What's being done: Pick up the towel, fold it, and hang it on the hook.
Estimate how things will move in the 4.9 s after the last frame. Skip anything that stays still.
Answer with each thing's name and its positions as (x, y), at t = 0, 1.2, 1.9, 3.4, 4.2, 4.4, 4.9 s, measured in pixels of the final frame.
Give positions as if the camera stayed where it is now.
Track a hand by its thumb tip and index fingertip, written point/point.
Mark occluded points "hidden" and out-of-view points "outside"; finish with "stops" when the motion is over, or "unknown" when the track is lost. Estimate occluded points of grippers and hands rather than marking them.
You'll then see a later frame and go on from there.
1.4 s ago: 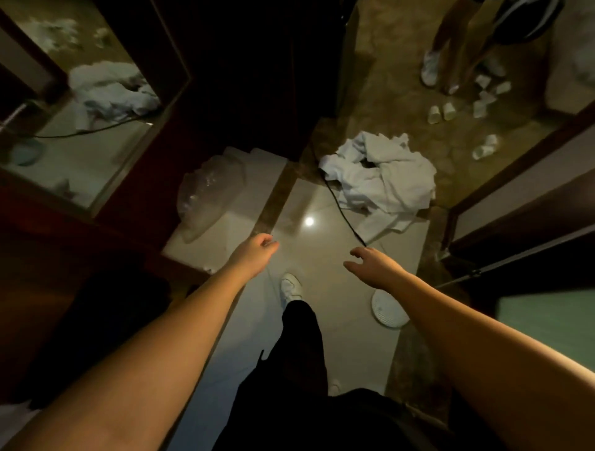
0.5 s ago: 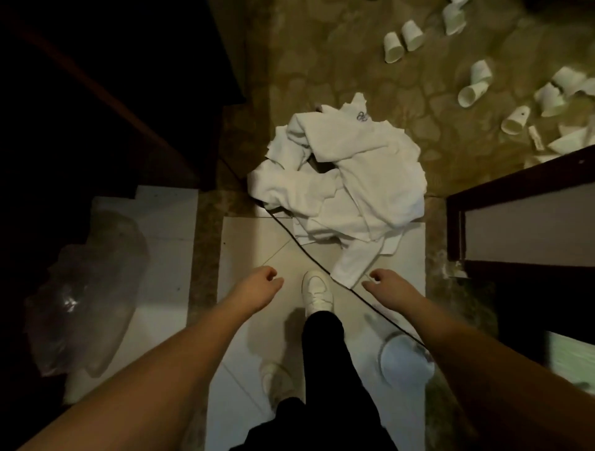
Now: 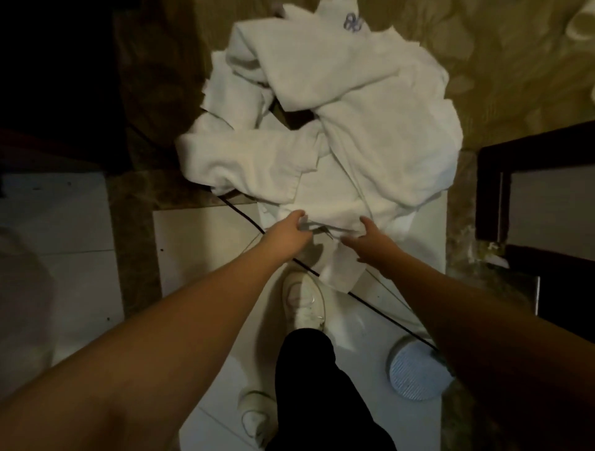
white towel with red flower emblem: (377, 163) (358, 176) (314, 285) hidden hidden hidden hidden
right hand: (339, 236)/(360, 217) (321, 209)/(321, 211) (557, 268)/(497, 203) unknown

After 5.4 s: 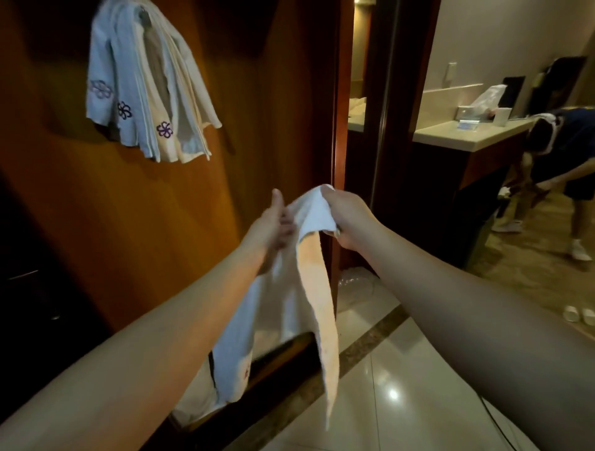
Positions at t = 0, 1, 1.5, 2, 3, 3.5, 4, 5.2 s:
white towel with red flower emblem: (284, 284) (321, 283) (269, 279) (268, 313) (275, 381) (279, 365) (300, 351) (280, 333)
left hand: (280, 191)/(297, 215) (215, 242)/(212, 248) (171, 202)/(181, 203) (184, 230)/(187, 233) (279, 321)/(286, 303) (245, 299)/(244, 273) (216, 280)/(220, 268) (208, 245)/(199, 241)
right hand: (319, 190)/(315, 196) (398, 193)/(400, 189) (376, 207)/(367, 191) (354, 216)/(346, 221) (276, 296)/(260, 286) (292, 266)/(287, 281) (328, 238)/(318, 245) (327, 237)/(304, 229)

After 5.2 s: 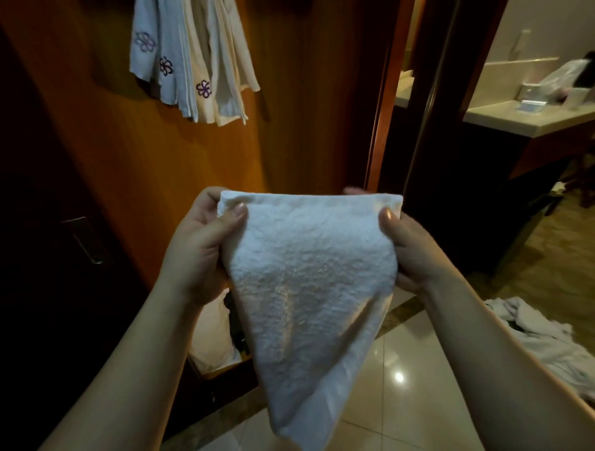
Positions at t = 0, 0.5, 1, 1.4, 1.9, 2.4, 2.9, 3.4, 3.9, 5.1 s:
white towel with red flower emblem: (311, 302) (294, 345) (307, 342) (307, 351) (315, 338) (340, 333) (329, 320) (312, 298) (291, 274) (298, 258)
left hand: (248, 205)/(239, 200) (250, 250)/(250, 252) (298, 287)/(291, 283) (305, 296)/(316, 274) (292, 274)/(293, 246) (301, 271)/(310, 253) (317, 235)/(288, 173) (311, 195)/(315, 199) (283, 154)/(299, 156) (281, 128)/(289, 127)
right hand: (372, 210)/(344, 201) (332, 248)/(326, 256) (306, 283)/(290, 283) (314, 276)/(288, 276) (320, 259)/(300, 269) (335, 255)/(322, 274) (358, 226)/(324, 243) (352, 215)/(314, 230) (315, 281)/(301, 277) (322, 255)/(316, 255)

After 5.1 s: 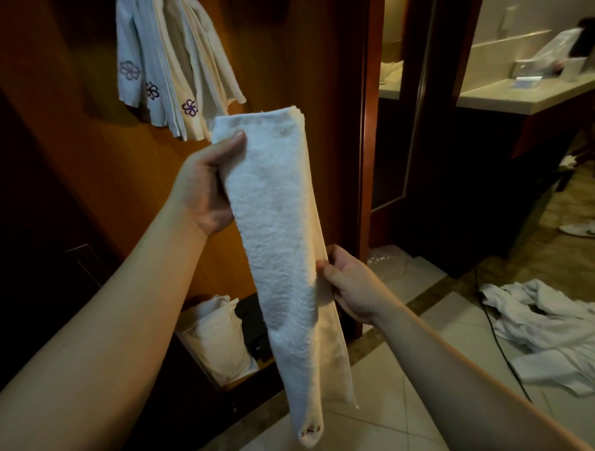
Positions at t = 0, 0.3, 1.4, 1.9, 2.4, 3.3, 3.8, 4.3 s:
white towel with red flower emblem: (284, 265) (286, 259) (287, 249) (290, 246) (281, 262) (297, 281) (317, 276) (299, 218)
left hand: (250, 140)/(261, 139) (234, 123)/(258, 119) (214, 89)/(227, 90) (247, 99)/(258, 96) (240, 109)/(234, 113) (255, 139)/(246, 150) (266, 220)/(275, 221) (290, 258)/(278, 235)
right hand: (307, 260)/(307, 260) (318, 252)/(336, 249) (312, 241)/(313, 239) (300, 301)/(300, 287) (296, 315)/(296, 303) (313, 318)/(290, 313) (323, 210)/(305, 224) (304, 172)/(309, 184)

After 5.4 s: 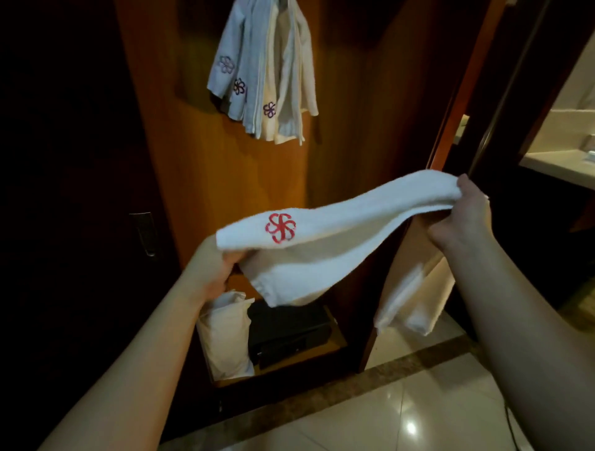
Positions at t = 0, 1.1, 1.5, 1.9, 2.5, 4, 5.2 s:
white towel with red flower emblem: (372, 223) (356, 237) (353, 206) (335, 191) (325, 103) outside outside
left hand: (259, 243)/(264, 227) (215, 252)/(218, 268) (271, 317)/(269, 294) (277, 280)/(267, 269) (328, 124)/(344, 176) outside outside
right hand: (450, 173)/(438, 181) (449, 205)/(415, 202) (419, 169)/(385, 175) (377, 129)/(359, 144) (349, 49)/(325, 84) outside outside

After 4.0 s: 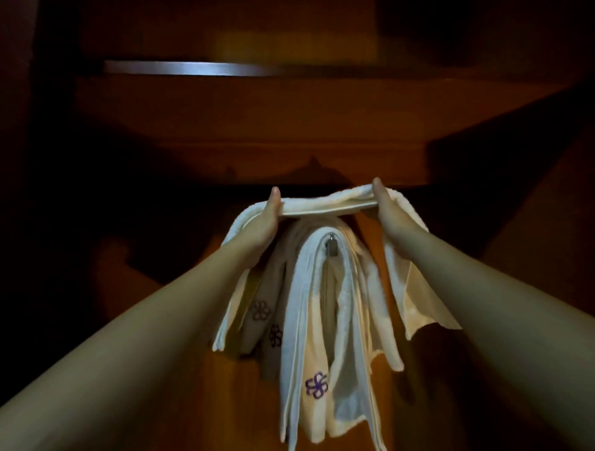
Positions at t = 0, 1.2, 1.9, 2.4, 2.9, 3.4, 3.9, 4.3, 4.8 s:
white towel with red flower emblem: (327, 203) (319, 209) (309, 219) (300, 221) (303, 233) (303, 233) hidden hidden hidden
left hand: (282, 190)/(298, 214) (272, 218)/(293, 233) (276, 250)/(286, 259) (270, 278)/(283, 286) (273, 375)/(277, 379) outside unknown
right hand: (371, 180)/(370, 196) (382, 202)/(345, 220) (365, 259)/(351, 263) (364, 264)/(349, 285) (403, 386)/(404, 373) outside unknown

